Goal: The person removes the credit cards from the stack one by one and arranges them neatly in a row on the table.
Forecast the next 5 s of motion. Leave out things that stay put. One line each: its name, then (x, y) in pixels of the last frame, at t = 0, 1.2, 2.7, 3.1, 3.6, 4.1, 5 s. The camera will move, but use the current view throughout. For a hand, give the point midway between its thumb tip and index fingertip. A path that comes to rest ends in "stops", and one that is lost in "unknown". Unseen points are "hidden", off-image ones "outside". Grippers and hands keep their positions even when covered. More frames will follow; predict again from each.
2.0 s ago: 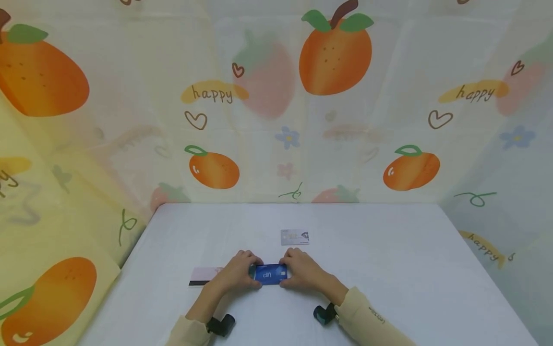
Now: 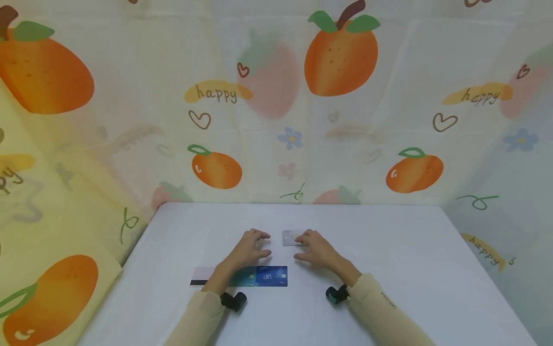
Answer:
silver-white credit card: (295, 237) (296, 238) (296, 236) (296, 236) (296, 237) (296, 239) (300, 249)
left hand: (266, 244) (284, 237) (284, 236) (284, 236) (284, 236) (284, 239) (287, 249)
right hand: (289, 249) (299, 237) (298, 236) (298, 236) (298, 236) (299, 239) (303, 249)

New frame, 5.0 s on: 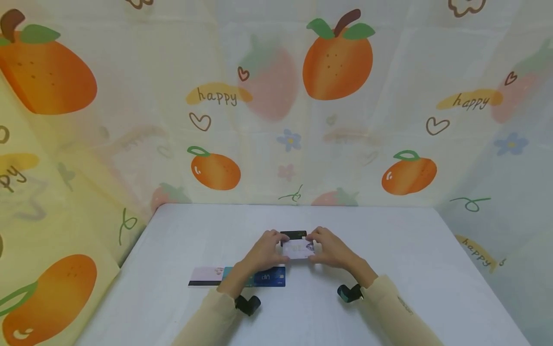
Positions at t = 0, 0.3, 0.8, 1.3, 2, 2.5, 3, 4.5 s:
silver-white credit card: (298, 249) (300, 253) (302, 257) (302, 266) (301, 275) stops
left hand: (285, 249) (287, 253) (287, 260) (288, 267) (288, 275) (288, 275) (286, 275) (278, 250)
right hand: (301, 249) (304, 254) (305, 260) (306, 267) (305, 275) (304, 275) (304, 275) (307, 252)

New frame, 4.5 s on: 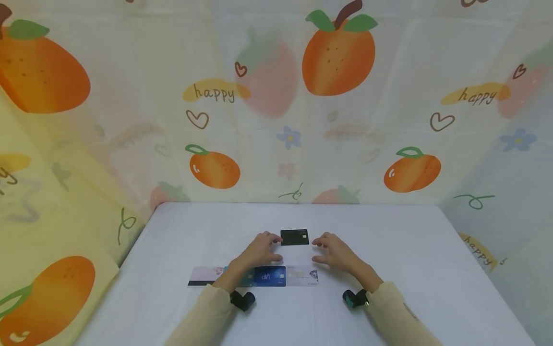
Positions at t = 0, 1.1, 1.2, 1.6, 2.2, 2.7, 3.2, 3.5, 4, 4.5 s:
left hand: (278, 249) (282, 236) (282, 237) (282, 238) (282, 237) (282, 238) (282, 237) (281, 236) (282, 236) (285, 238)
right hand: (307, 251) (298, 237) (298, 237) (297, 238) (298, 237) (297, 238) (297, 236) (296, 235) (299, 234) (302, 237)

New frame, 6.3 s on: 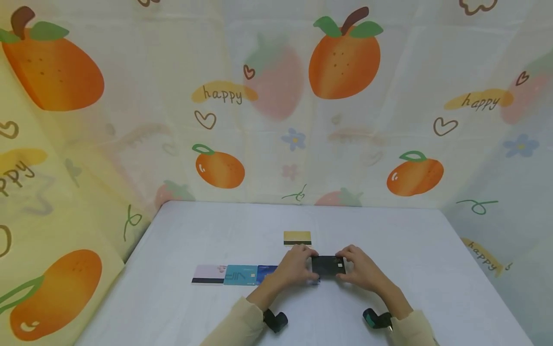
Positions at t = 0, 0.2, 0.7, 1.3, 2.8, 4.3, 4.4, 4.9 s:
black credit card: (328, 265) (331, 269) (336, 273) stops
left hand: (313, 265) (316, 269) (321, 272) (321, 275) (319, 274) (285, 238) stops
right hand: (330, 265) (333, 270) (338, 273) (338, 275) (337, 274) (301, 239) stops

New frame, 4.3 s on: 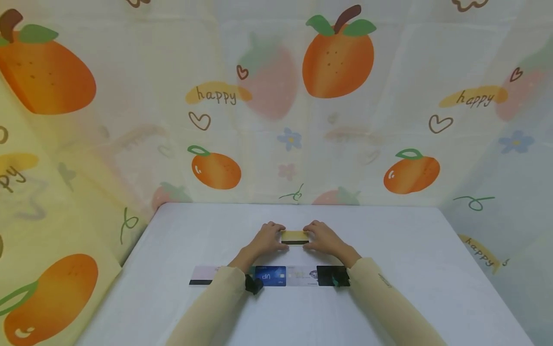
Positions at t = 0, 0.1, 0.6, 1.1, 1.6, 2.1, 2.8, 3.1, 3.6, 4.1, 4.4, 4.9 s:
gold card with black stripe: (295, 237) (295, 237) (294, 237) (295, 237) (295, 238) (296, 240) (309, 244) (317, 248) (331, 261) (338, 267) (341, 267) (346, 268)
left hand: (282, 238) (283, 238) (282, 238) (283, 238) (283, 239) (284, 240) (297, 245) (303, 249) (317, 261) (325, 267) (326, 266) (331, 269)
right hand: (298, 239) (298, 239) (297, 238) (297, 238) (296, 239) (298, 240) (311, 247) (319, 251) (333, 264) (340, 270) (342, 268) (347, 270)

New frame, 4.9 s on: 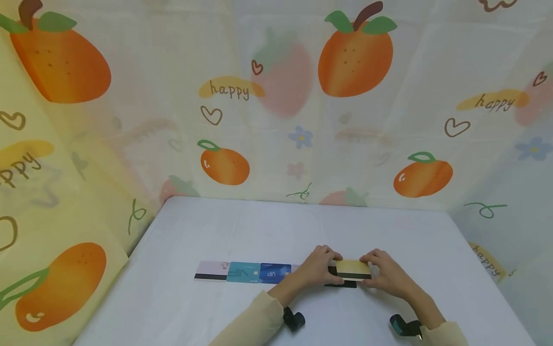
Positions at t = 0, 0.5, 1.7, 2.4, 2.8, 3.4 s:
gold card with black stripe: (353, 270) (361, 271) (372, 277) stops
left hand: (338, 270) (345, 271) (357, 277) stops
right hand: (354, 272) (361, 273) (373, 281) stops

